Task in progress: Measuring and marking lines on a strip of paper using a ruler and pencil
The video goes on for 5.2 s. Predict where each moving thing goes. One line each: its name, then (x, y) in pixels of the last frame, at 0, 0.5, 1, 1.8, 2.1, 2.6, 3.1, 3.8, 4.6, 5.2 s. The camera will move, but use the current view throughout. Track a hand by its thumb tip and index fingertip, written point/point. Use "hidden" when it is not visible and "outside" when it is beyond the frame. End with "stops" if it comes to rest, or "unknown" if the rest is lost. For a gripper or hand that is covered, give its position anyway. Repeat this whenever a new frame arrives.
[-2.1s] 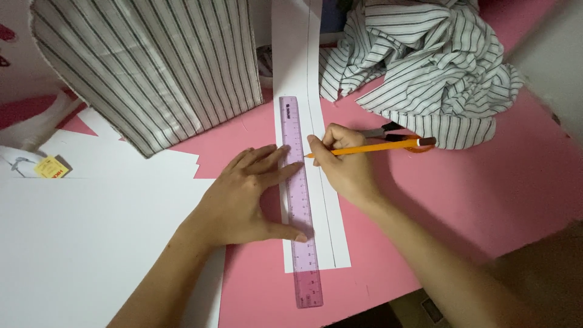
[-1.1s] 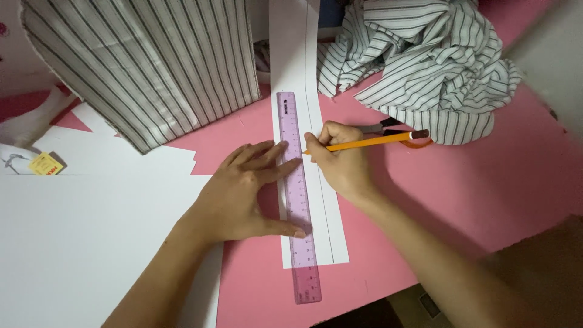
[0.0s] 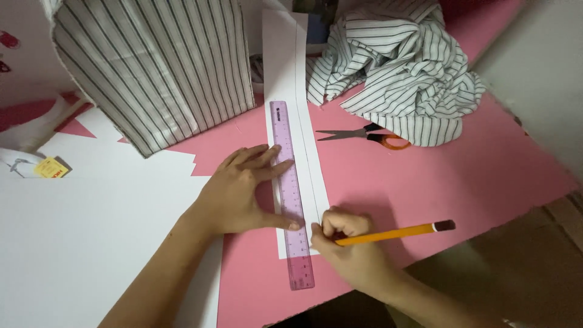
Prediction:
orange pencil: (384, 236) (387, 214) (363, 273) (349, 144) (350, 136) (348, 136) (347, 135) (344, 140) (386, 195) (354, 242)
white paper strip with pencil lines: (297, 134) (297, 134) (306, 199) (307, 213) (307, 213) (307, 213) (307, 213) (307, 213) (307, 213) (311, 243)
right hand: (311, 232)/(341, 245) (333, 176)/(330, 204) (320, 250)/(313, 229) (290, 131)/(302, 136) (297, 141)/(309, 152) (296, 142)/(305, 153) (298, 142)/(305, 153) (299, 142)/(306, 154) (318, 162)/(310, 181) (316, 212)/(309, 202)

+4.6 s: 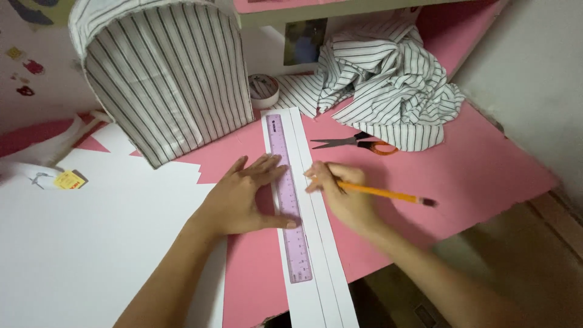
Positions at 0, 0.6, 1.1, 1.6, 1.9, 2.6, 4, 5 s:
translucent purple ruler: (286, 194) (280, 194) (281, 191) (280, 182) stops
orange pencil: (374, 191) (348, 239) (361, 280) (357, 156) (343, 114) (335, 122) (325, 126) (340, 190)
white paper strip with pencil lines: (307, 219) (310, 243) (308, 265) (306, 252) stops
left hand: (298, 229)/(286, 167) (292, 227)/(281, 168) (289, 222)/(281, 162) (292, 213)/(283, 162) (291, 219)/(281, 158) stops
right hand: (313, 165)/(306, 182) (313, 212)/(306, 203) (314, 252)/(308, 249) (314, 144)/(301, 161) (309, 113)/(301, 133) (294, 131)/(294, 143) (292, 149)/(303, 161) (301, 210)/(327, 218)

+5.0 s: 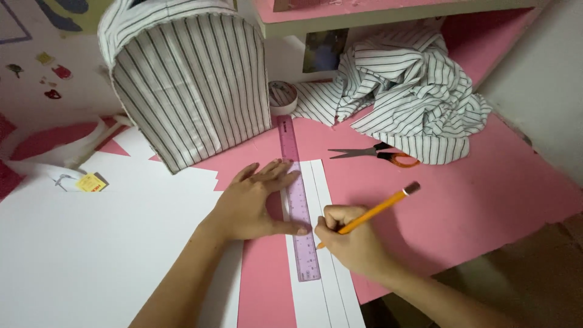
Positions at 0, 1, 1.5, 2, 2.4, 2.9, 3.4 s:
translucent purple ruler: (297, 195) (295, 193) (284, 197) (257, 209) (257, 224) stops
orange pencil: (367, 216) (346, 136) (376, 118) (326, 179) (326, 179) (326, 179) hidden
white paper strip with pencil lines: (323, 271) (323, 271) (323, 271) (323, 271) (313, 279) (308, 284) (286, 241)
orange-handled scissors: (373, 151) (373, 151) (373, 151) (373, 151) (385, 163) (387, 167) (303, 178)
left hand: (305, 235)/(297, 171) (310, 235)/(298, 170) (290, 229)/(294, 184) (313, 228)/(290, 165) (308, 258)/(300, 172) (287, 199)/(284, 140) (226, 146)/(210, 117)
right hand: (317, 224)/(344, 235) (306, 142)/(315, 155) (333, 121)/(329, 144) (335, 149)/(332, 143) (406, 176)/(379, 151) (394, 183)/(378, 155) (293, 201)/(305, 162)

